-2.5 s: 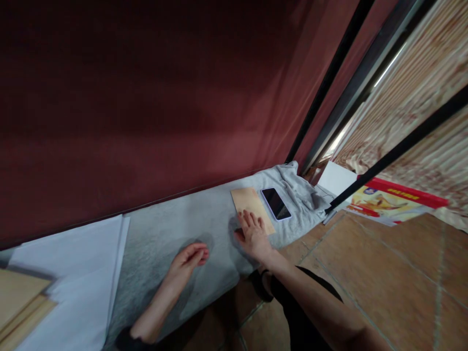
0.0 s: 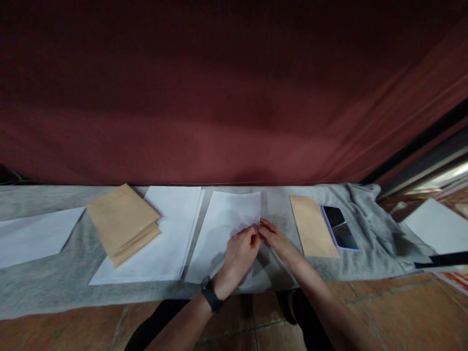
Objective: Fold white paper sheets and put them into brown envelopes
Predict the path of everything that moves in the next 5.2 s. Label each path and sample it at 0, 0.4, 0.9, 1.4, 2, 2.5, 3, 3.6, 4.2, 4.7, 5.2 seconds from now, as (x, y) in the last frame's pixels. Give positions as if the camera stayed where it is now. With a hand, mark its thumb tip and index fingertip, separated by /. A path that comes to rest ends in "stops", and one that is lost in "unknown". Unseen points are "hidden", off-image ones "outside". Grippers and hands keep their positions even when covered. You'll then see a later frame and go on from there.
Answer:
white paper sheet: (225, 234) (243, 232) (241, 232) stops
left hand: (255, 237)/(258, 241) (239, 229)/(239, 217) (238, 236)/(240, 222) (248, 250)/(253, 236) (228, 245)/(221, 225) (239, 220)/(237, 207) (235, 209)/(234, 198) (226, 209)/(218, 198) (249, 248)/(251, 227) (236, 247)/(231, 226) (231, 247)/(223, 226)
right hand: (258, 225)/(252, 222) (264, 223)/(258, 212) (267, 221)/(263, 209) (238, 234)/(235, 221) (256, 243)/(261, 224) (246, 220)/(244, 208) (237, 207)/(238, 199) (253, 210)/(259, 199) (240, 238)/(240, 221) (244, 247)/(248, 226) (259, 246)/(263, 225)

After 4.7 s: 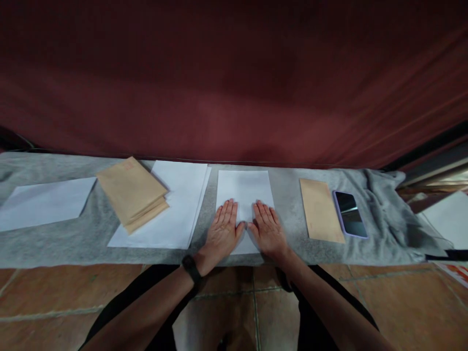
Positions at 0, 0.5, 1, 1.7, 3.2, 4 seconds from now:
left hand: (241, 224)/(236, 204) (236, 224)/(229, 204) (247, 243)/(252, 223) (232, 230)/(227, 210) (230, 186)/(226, 175) (248, 206)/(247, 193)
right hand: (249, 225)/(253, 205) (263, 225)/(268, 205) (248, 242)/(249, 219) (260, 232)/(265, 212) (254, 185)/(262, 176) (253, 209)/(252, 196)

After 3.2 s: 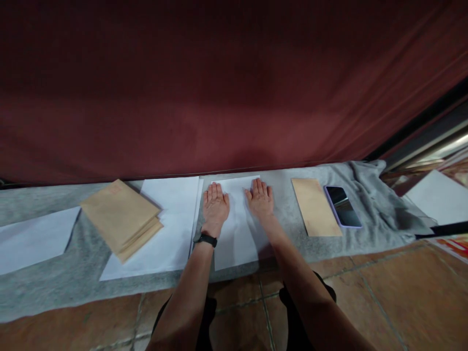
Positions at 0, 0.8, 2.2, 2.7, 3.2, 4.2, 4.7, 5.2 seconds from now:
left hand: (225, 196)/(219, 185) (245, 214)/(242, 200) (245, 246)/(238, 224) (242, 245)/(235, 226) (219, 293)/(221, 265) (220, 246)/(217, 245) (216, 242)/(213, 245) (245, 229)/(237, 211)
right hand: (248, 191)/(255, 181) (250, 216)/(248, 202) (259, 236)/(261, 217) (263, 234)/(264, 216) (276, 252)/(274, 233) (265, 251)/(263, 235) (243, 236)/(243, 219) (248, 232)/(247, 214)

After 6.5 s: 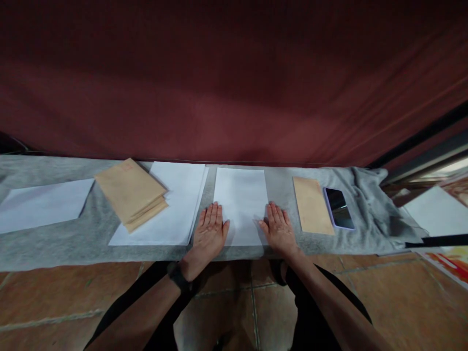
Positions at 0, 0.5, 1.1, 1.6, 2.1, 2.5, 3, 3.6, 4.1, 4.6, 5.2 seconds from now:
white paper sheet: (241, 205) (241, 205) (241, 205) (241, 205) (241, 205) (241, 205) (240, 206) (240, 201) stops
left hand: (225, 222)/(219, 207) (245, 196)/(245, 186) (226, 189)/(219, 178) (237, 198)/(237, 185) (233, 199)/(226, 186) (230, 207)/(225, 193) (239, 246)/(246, 228) (227, 222)/(232, 222) (220, 203)/(220, 191) (223, 205)/(221, 207) (218, 206)/(214, 192)
right hand: (261, 221)/(269, 207) (247, 194)/(246, 187) (252, 189)/(260, 180) (242, 196)/(243, 186) (250, 198)/(256, 186) (261, 203)/(266, 191) (256, 217)/(253, 204) (275, 216)/(260, 205) (266, 210)/(270, 221) (269, 206)/(268, 213) (268, 209)/(267, 196)

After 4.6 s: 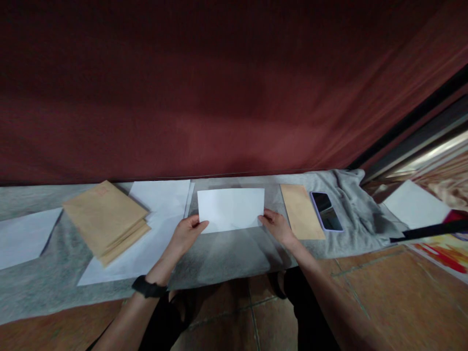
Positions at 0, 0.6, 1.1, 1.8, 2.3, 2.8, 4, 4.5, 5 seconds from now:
white paper sheet: (231, 209) (230, 212) (227, 197) (234, 218) (234, 227) (234, 226) (234, 226) (234, 223) (235, 218)
left hand: (211, 223)/(210, 224) (206, 223)/(202, 208) (201, 208)/(197, 206) (213, 211)/(208, 205) (210, 218)/(202, 211) (233, 220)/(224, 205) (247, 272)/(253, 252) (247, 269)/(252, 249) (245, 255)/(246, 235)
right hand: (259, 218)/(259, 224) (259, 220)/(257, 207) (256, 215)/(254, 208) (262, 204)/(262, 205) (243, 218)/(241, 204) (241, 218)/(241, 204) (261, 215)/(264, 203) (259, 209)/(258, 210) (262, 204)/(262, 204)

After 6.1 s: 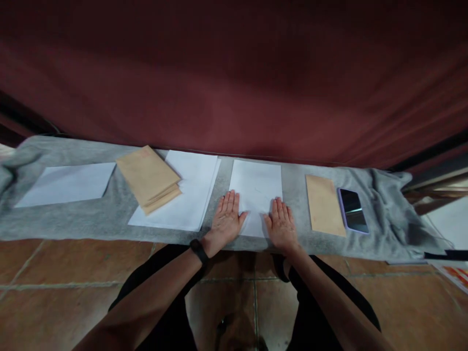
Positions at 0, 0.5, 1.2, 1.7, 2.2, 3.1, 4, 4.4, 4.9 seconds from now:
left hand: (245, 213)/(238, 193) (259, 224)/(262, 204) (251, 214)/(249, 197) (253, 186)/(249, 175) (254, 176)/(251, 166) (256, 204)/(253, 188) (250, 218)/(241, 197) (243, 217)/(237, 199) (250, 228)/(252, 210)
right hand: (266, 217)/(273, 201) (259, 215)/(260, 199) (259, 215)/(264, 199) (271, 184)/(272, 176) (260, 179)/(262, 173) (251, 205)/(252, 189) (266, 212)/(272, 197) (273, 214)/(278, 199) (261, 222)/(264, 206)

